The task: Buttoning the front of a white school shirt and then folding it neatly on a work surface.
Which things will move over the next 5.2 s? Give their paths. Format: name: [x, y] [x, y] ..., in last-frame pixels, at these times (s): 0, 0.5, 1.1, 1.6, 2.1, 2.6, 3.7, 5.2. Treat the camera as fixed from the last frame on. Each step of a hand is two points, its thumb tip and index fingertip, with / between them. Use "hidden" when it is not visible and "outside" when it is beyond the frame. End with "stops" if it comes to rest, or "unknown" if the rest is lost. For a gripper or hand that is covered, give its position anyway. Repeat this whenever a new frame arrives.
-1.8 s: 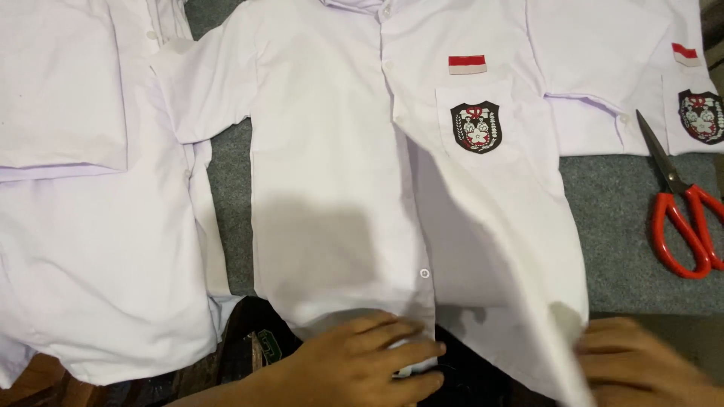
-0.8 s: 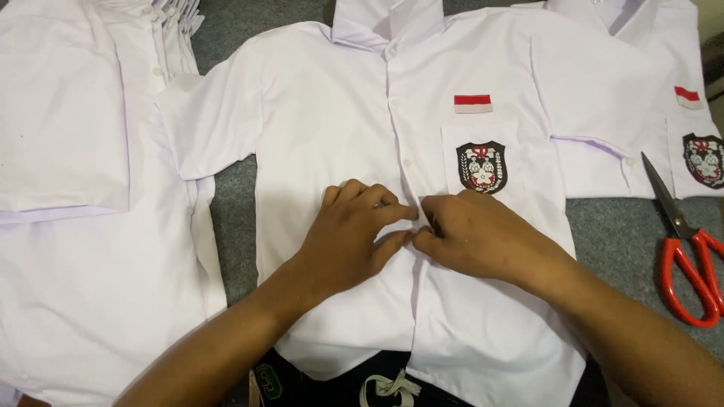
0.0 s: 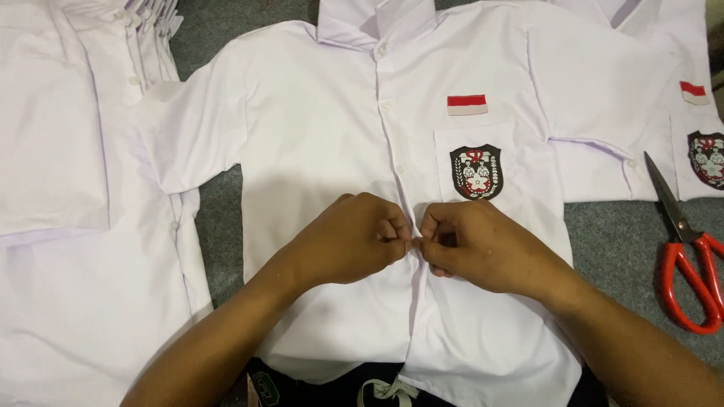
white short-sleeved school shirt with badge: [403, 198] [402, 194] [403, 190] [403, 188] [402, 189] [402, 187] stops
left hand: [400, 243]/[403, 251] [399, 244]/[406, 244] [401, 244]/[403, 245] [400, 238]/[401, 239] [400, 237]/[408, 235] [398, 236]/[404, 235] [397, 233]/[405, 235] [392, 234]/[391, 239]
right hand: [421, 253]/[430, 258] [416, 255]/[420, 253] [415, 251]/[410, 250] [413, 250]/[410, 247] [417, 251]/[415, 249] [419, 247]/[412, 249] [411, 255]/[415, 248] [405, 249]/[404, 235]

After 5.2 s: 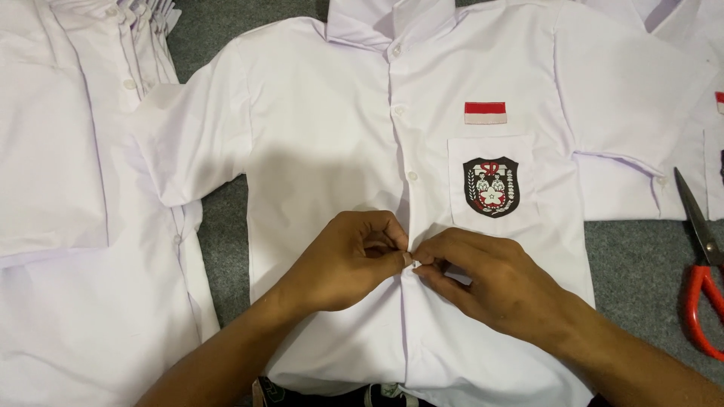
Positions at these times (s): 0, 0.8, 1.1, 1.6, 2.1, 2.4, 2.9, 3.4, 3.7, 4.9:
left hand: [404, 256]/[403, 263] [413, 256]/[393, 220] [415, 255]/[400, 223] [409, 251]/[411, 220] [406, 251]/[398, 223] [406, 253]/[398, 227] [416, 260]/[408, 224] [413, 260]/[411, 223] [421, 285]/[420, 222] unknown
right hand: [419, 275]/[418, 260] [421, 272]/[421, 262] [424, 267]/[420, 260] [428, 270]/[426, 256] [425, 270]/[428, 259] [430, 271]/[428, 260] [437, 267]/[424, 260] [438, 263]/[422, 264] [434, 272]/[418, 249] outside

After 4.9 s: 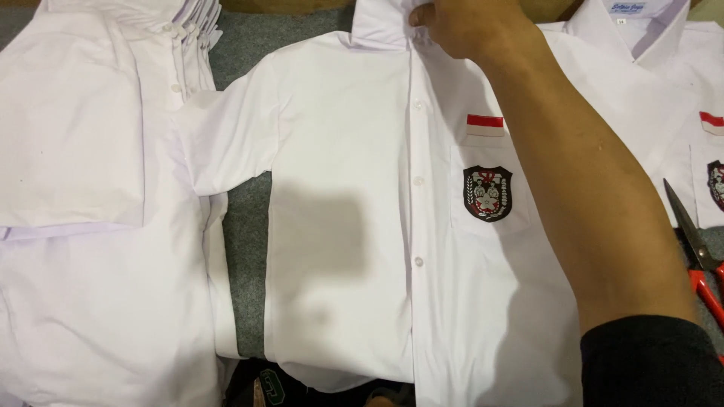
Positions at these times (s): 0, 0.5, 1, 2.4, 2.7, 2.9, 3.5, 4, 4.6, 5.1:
white short-sleeved school shirt with badge: [419, 215] [418, 217] [422, 220] [424, 222] [426, 226] stops
right hand: [425, 19]/[418, 24] [408, 47]/[418, 34] [395, 380]/[415, 318] [480, 354]/[459, 339] [473, 354]/[471, 365] [497, 347]/[507, 346] [447, 362]/[445, 357] [458, 365]/[446, 361] [447, 361]/[444, 365] [449, 358]/[447, 364]

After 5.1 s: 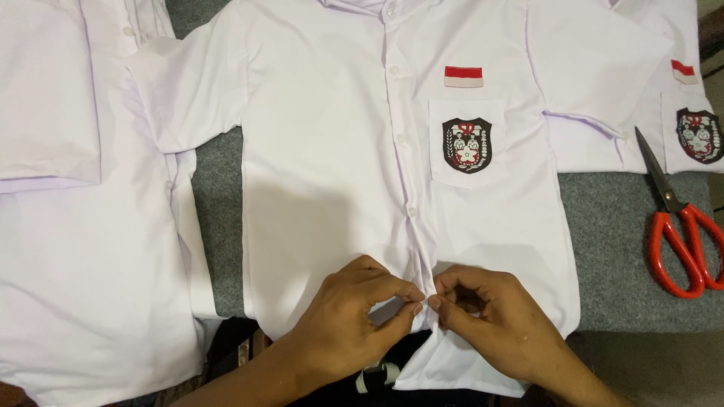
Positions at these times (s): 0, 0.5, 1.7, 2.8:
left hand: [418, 308]/[422, 300] [413, 305]/[421, 300] [408, 294]/[405, 304] [406, 294]/[379, 270]
right hand: [430, 302]/[428, 309] [427, 302]/[424, 311] [415, 313]/[419, 302] [412, 317]/[410, 303]

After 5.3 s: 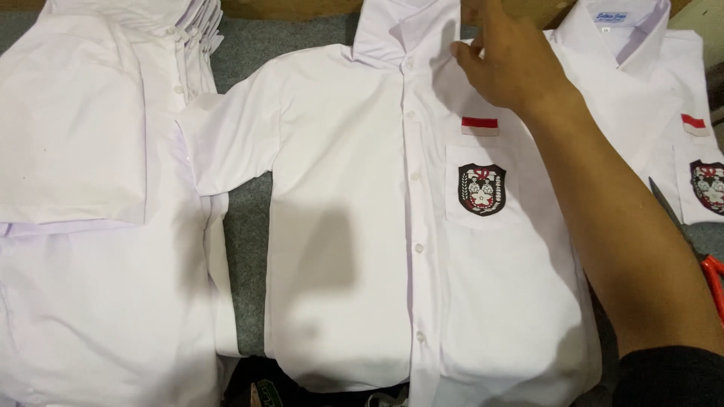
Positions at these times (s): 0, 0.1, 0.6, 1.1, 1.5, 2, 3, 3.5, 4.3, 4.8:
right hand: [459, 46]/[471, 20] [494, 60]/[508, 39] [541, 49]/[539, 53] [566, 37]/[562, 40] [562, 54]/[567, 46] [420, 14]/outside outside/[442, 6] [449, 7]/[479, 5] [455, 42]/[476, 66] [431, 50]/[457, 79]

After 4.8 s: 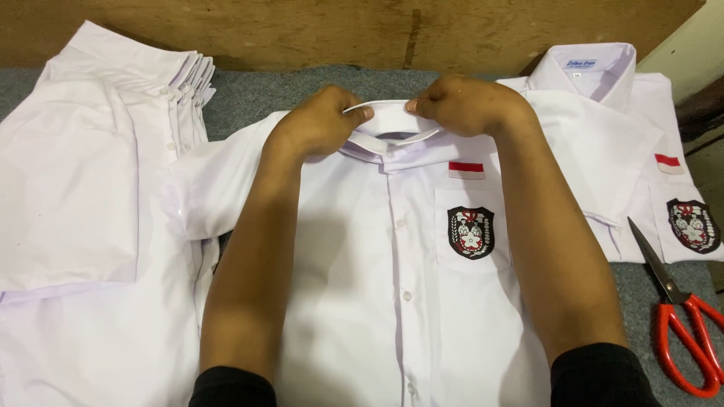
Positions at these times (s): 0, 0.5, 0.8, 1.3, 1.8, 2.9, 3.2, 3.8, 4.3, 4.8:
left hand: [370, 109]/[364, 133] [371, 86]/[333, 117] [363, 70]/[366, 92] [352, 98]/[362, 71] [347, 80]/[356, 88] [328, 66]/[345, 38] [333, 55]/[353, 36] [379, 93]/[339, 70] [333, 108]/[347, 99] [367, 100]/[356, 90]
right hand: [408, 104]/[434, 129] [410, 89]/[466, 96] [415, 77]/[460, 102] [427, 53]/[434, 80] [433, 53]/[430, 60] [424, 62]/[418, 59] [398, 93]/[373, 55] [432, 59]/[449, 83] [462, 71]/[448, 88] [427, 67]/[427, 62]

